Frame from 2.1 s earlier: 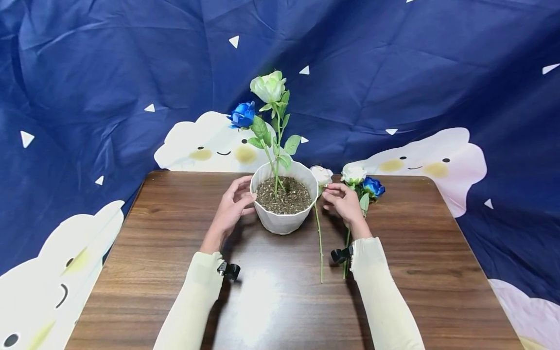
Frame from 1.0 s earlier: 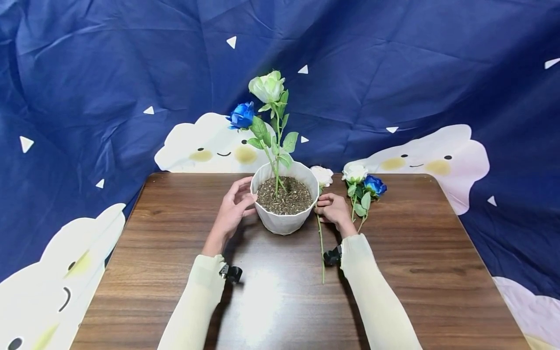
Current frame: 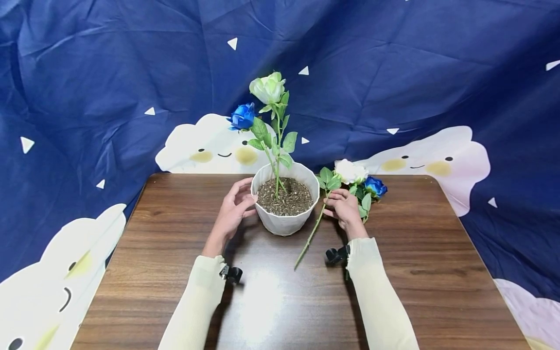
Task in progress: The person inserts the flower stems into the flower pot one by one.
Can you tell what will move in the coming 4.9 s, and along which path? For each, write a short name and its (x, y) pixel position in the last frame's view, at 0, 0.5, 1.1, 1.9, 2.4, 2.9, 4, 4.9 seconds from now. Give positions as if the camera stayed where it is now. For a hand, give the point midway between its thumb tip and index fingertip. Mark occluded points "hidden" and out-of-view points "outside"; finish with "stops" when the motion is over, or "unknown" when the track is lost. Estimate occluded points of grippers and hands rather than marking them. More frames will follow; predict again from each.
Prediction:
pale pink rose: (325, 205) (333, 193) (341, 177) (349, 159) (352, 148) (347, 144) (324, 142) (311, 141)
right hand: (334, 196) (346, 186) (353, 168) (363, 150) (363, 145) (356, 140) (327, 148) (312, 158)

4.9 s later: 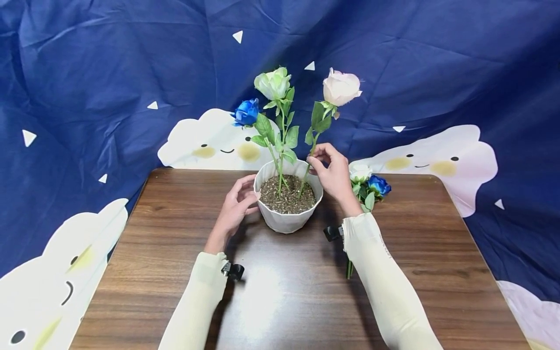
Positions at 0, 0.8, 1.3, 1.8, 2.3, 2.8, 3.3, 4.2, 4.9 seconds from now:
pale pink rose: (316, 139) (308, 142) (301, 147) (298, 149) (297, 145) stops
right hand: (316, 156) (310, 162) (305, 166) (305, 168) (305, 166) (322, 164) (342, 164) (377, 173) (388, 190)

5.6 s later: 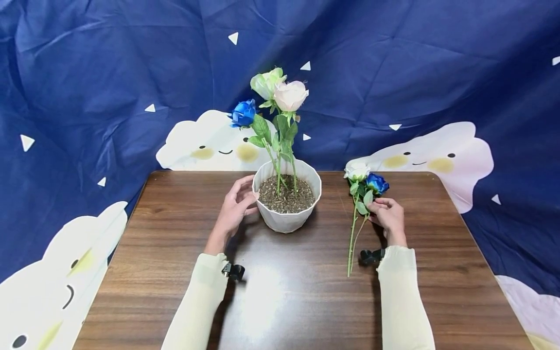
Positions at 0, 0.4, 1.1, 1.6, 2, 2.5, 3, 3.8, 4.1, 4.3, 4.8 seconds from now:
dark blue rose: (367, 215) (366, 216) (372, 215) (370, 211) (369, 205) (367, 196) (367, 190) (366, 178) (366, 173) (362, 168) (349, 159)
right hand: (377, 203) (375, 206) (382, 200) (386, 194) (388, 189) (391, 180) (393, 172) (395, 156) (394, 151) (391, 150) (378, 144)

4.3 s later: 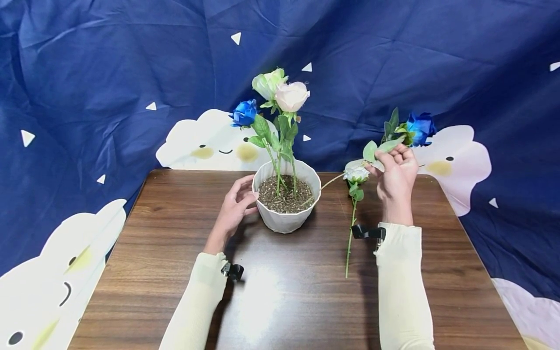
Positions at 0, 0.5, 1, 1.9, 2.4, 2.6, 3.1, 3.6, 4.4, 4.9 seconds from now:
dark blue rose: (367, 163) (358, 158) (346, 156) (327, 159) (318, 159) (315, 159) (308, 161) (303, 164) (303, 161) (295, 159)
right hand: (390, 151) (378, 145) (363, 142) (336, 149) (325, 154) (322, 154) (315, 159) (310, 163) (311, 161) (306, 159)

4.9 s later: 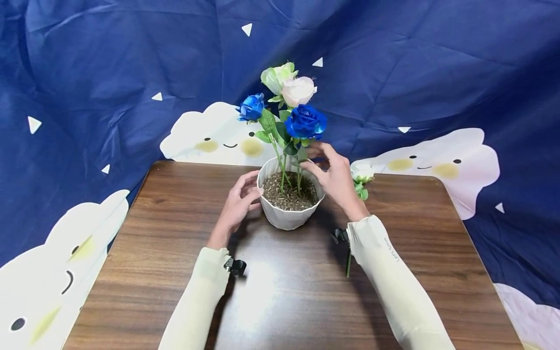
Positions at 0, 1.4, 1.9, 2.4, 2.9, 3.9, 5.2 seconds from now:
white rose: (361, 195) (361, 195) (361, 195) (361, 195) (369, 212) (365, 211) (374, 195)
right hand: (312, 156) (363, 170) (375, 177) (377, 188) (372, 196) (365, 202) (375, 186)

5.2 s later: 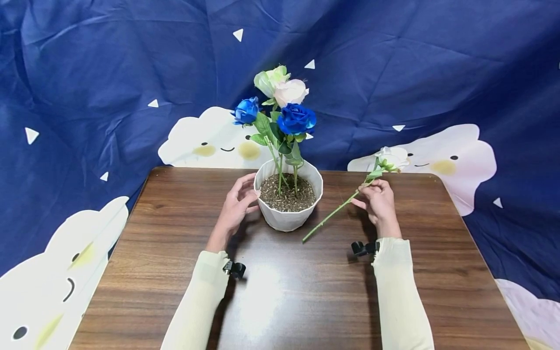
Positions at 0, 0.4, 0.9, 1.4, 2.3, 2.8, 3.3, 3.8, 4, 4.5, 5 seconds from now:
white rose: (356, 193) (357, 187) (362, 177) (362, 171) (364, 156) (356, 152) (340, 153) (329, 151) (324, 150) (311, 154) (303, 158)
right hand: (371, 186) (373, 179) (379, 170) (380, 163) (379, 151) (366, 148) (345, 153) (331, 154) (325, 156) (312, 166) (305, 171)

